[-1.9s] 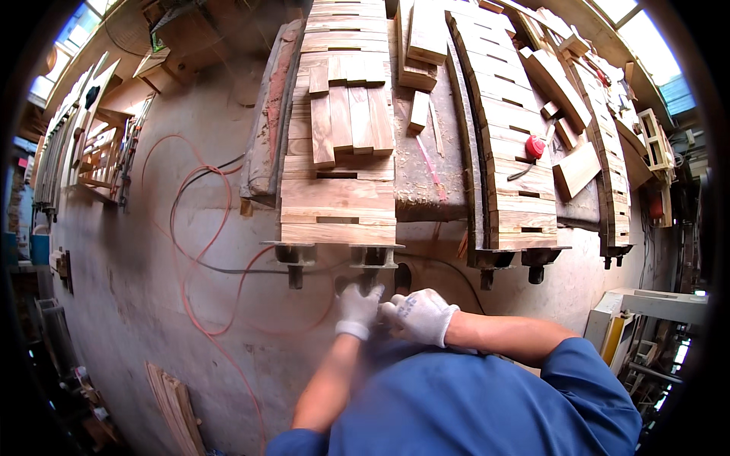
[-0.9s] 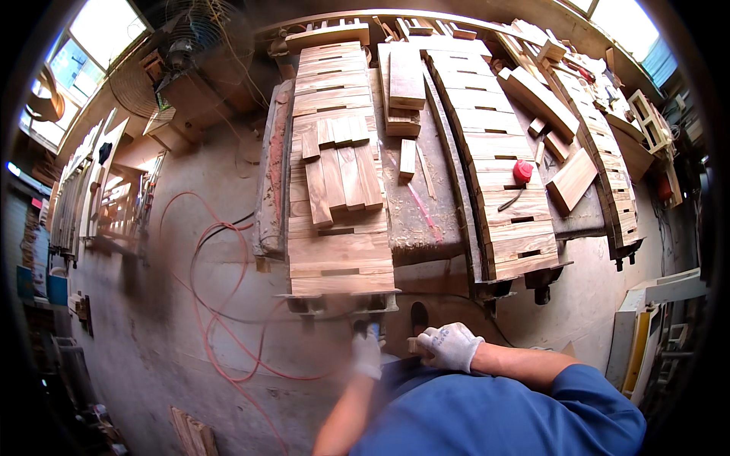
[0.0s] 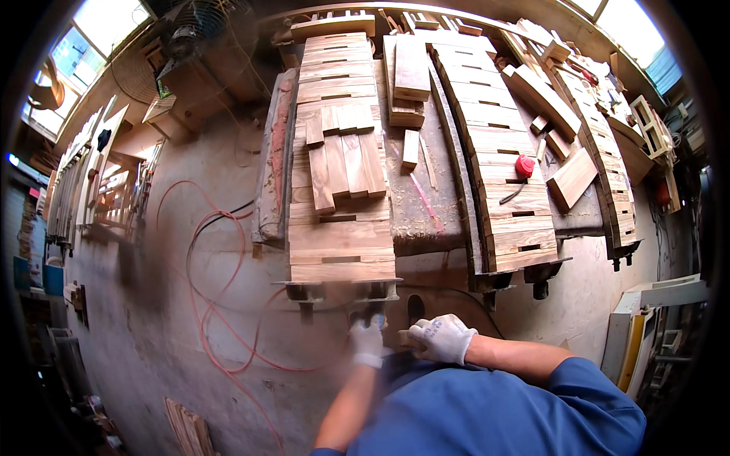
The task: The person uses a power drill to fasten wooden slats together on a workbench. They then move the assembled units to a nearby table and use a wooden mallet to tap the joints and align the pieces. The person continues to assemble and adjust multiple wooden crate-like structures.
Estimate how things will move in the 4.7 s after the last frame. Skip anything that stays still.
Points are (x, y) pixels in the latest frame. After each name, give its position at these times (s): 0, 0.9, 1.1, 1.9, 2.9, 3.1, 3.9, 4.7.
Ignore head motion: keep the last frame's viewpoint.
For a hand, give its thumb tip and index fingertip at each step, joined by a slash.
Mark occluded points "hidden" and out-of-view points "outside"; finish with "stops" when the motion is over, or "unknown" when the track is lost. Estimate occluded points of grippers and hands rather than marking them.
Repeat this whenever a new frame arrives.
wooden turning handle with center hole: (411, 337) (327, 351) (335, 335) (334, 322) (318, 320) (307, 316) (323, 322) (331, 327)
left hand: (375, 315)/(376, 314) (332, 357)/(324, 338) (318, 339)/(309, 323) (311, 329)/(302, 304) (328, 293)/(315, 283) (326, 295)/(314, 288) (322, 299)/(313, 288) (319, 294)/(310, 283)
right hand: (419, 351)/(418, 342) (350, 370)/(343, 346) (345, 357)/(339, 332) (342, 339)/(348, 310) (328, 337)/(336, 314) (323, 327)/(325, 328) (223, 323)/(224, 316) (252, 341)/(247, 334)

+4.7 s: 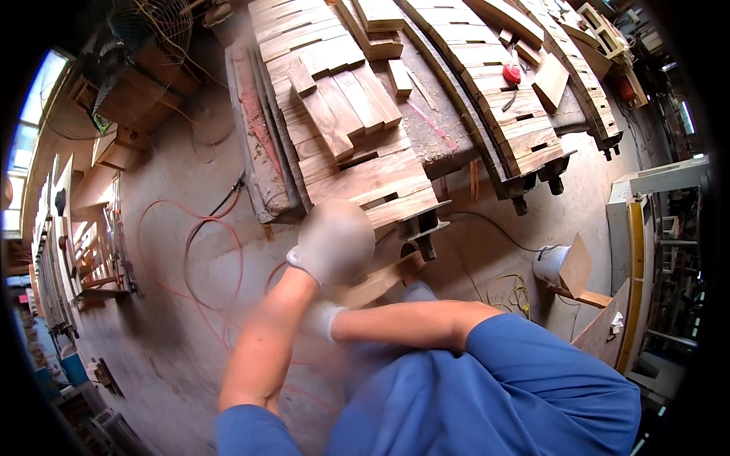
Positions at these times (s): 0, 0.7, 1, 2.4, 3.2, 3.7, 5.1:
wooden turning handle with center hole: (376, 283) (456, 286) (461, 286) (452, 285) (455, 279) (473, 279) (449, 127)
left hand: (369, 247)/(353, 240) (341, 275)/(355, 272) (344, 273)/(359, 273) (355, 275)/(355, 272) (415, 274)/(410, 275) (431, 249)/(431, 254) (342, 371)/(344, 372)
right hand: (301, 332)/(292, 327) (439, 302)/(438, 283) (453, 301)/(456, 281) (444, 302)/(448, 280) (445, 294)/(451, 272) (460, 291)/(468, 271) (437, 122)/(448, 104)

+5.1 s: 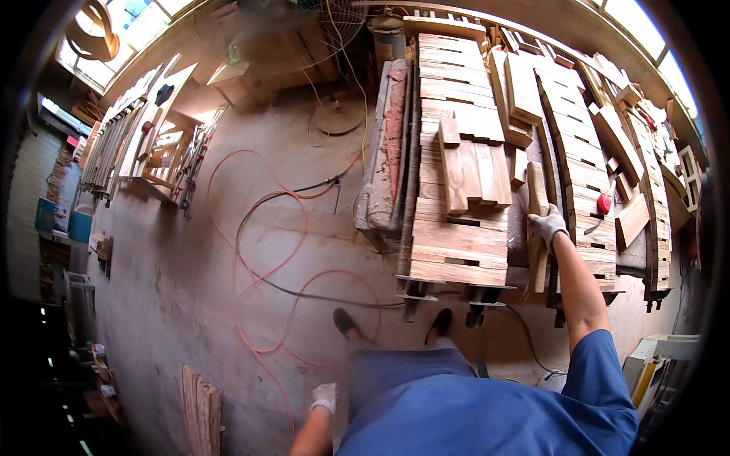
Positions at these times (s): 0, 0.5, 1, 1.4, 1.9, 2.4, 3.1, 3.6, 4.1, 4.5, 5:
wooden turning handle with center hole: (537, 226) (526, 199) stops
thick wooden end block: (445, 27) (445, 27) (445, 27) (445, 27) (445, 27) (445, 27) (445, 27) (458, 36) (456, 33) (447, 36) (447, 36)
notched wooden slat: hidden hidden hidden hidden (458, 42) (458, 42) (458, 42) (458, 42) (458, 42) (450, 54) (472, 51)
left hand: (335, 383)/(336, 384) (268, 337)/(270, 338) (275, 257)/(275, 258) (301, 188)/(301, 189) (407, 82)/(407, 77) (454, 62)/(459, 52) (451, 55)/(454, 50) (444, 41)/(447, 32) (445, 35)/(450, 25) (426, 51)/(422, 46) (464, 53)/(467, 44)
right hand: (531, 217)/(545, 206) (539, 201)/(546, 206) (422, 138)/(434, 131) (421, 146)/(442, 132) (411, 150)/(436, 139) (409, 146)/(431, 142) (407, 141)/(428, 139) stops

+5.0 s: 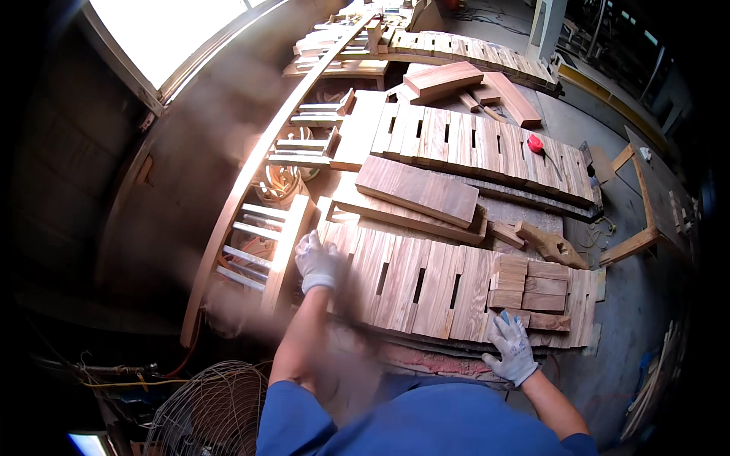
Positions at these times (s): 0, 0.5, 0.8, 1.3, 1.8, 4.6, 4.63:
thick wooden end block: (286, 253) (288, 245) (285, 240) (289, 232) (291, 239) (289, 254) (289, 254)
notched wooden slat: (319, 228) (316, 243) (313, 252) (310, 267) (306, 282) (463, 139) (463, 139)
left hand: (331, 245)/(313, 233) (334, 200)/(330, 195) (327, 203)/(330, 201) (325, 215)/(326, 215) (321, 234)/(321, 223) (320, 309)/(299, 301) (321, 309)/(299, 300)
right hand: (487, 360)/(492, 339) (486, 364)/(492, 343) (485, 363)/(492, 342) (487, 362)/(493, 342) (490, 361)/(494, 342) (451, 304)/(444, 307) (453, 315)/(446, 318)

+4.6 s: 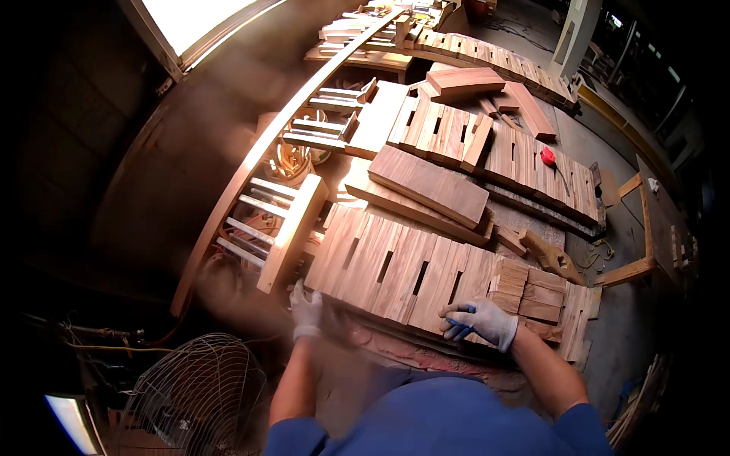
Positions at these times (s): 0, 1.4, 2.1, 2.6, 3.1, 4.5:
pair of wooden slats: (328, 249) (331, 235) (442, 187) (512, 148) stops
pale wooden slat: hidden (358, 258) hidden hidden (380, 250) (420, 199)
left hand: (319, 291)/(298, 280) (340, 263)/(312, 231) (447, 215)/(426, 174) (523, 169)/(497, 141) (413, 239)/(398, 217) (428, 217)/(412, 212)
right hand: (452, 310)/(444, 313) (462, 352)/(457, 351) (459, 355)/(455, 351) (470, 366)/(465, 362) (476, 360)/(476, 351) (470, 362)/(471, 355)

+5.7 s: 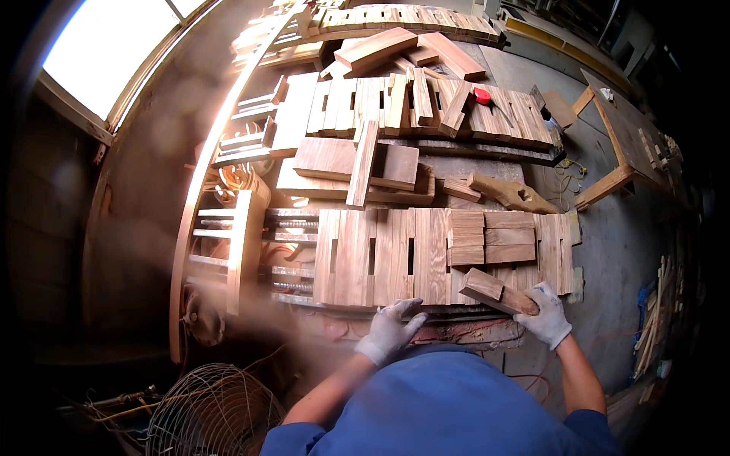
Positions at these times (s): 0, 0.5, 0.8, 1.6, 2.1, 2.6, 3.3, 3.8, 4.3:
stepped wooden slat: (500, 293) (347, 264) (298, 242) (315, 249) (312, 250) (305, 243) (309, 254) stops
stepped wooden slat: (493, 254) (493, 254) (493, 254) (493, 254) (493, 254) (487, 253) (477, 271) (358, 258) (289, 240)
left hand: (424, 316)/(420, 301) (374, 269)/(373, 265) (319, 242)/(311, 246) (325, 240)/(304, 250) (313, 245)/(308, 249) (309, 244)/(303, 248) (393, 292)/(378, 268) (365, 293)/(355, 279) (297, 260)/(285, 262)
right hand: (517, 318)/(523, 295) (393, 306)/(387, 281) (392, 323)/(389, 297) (497, 284)/(503, 262) (508, 270)/(512, 242) (502, 261)/(504, 236) (499, 283)/(499, 261) (388, 286)/(370, 269) (443, 308)/(440, 287)

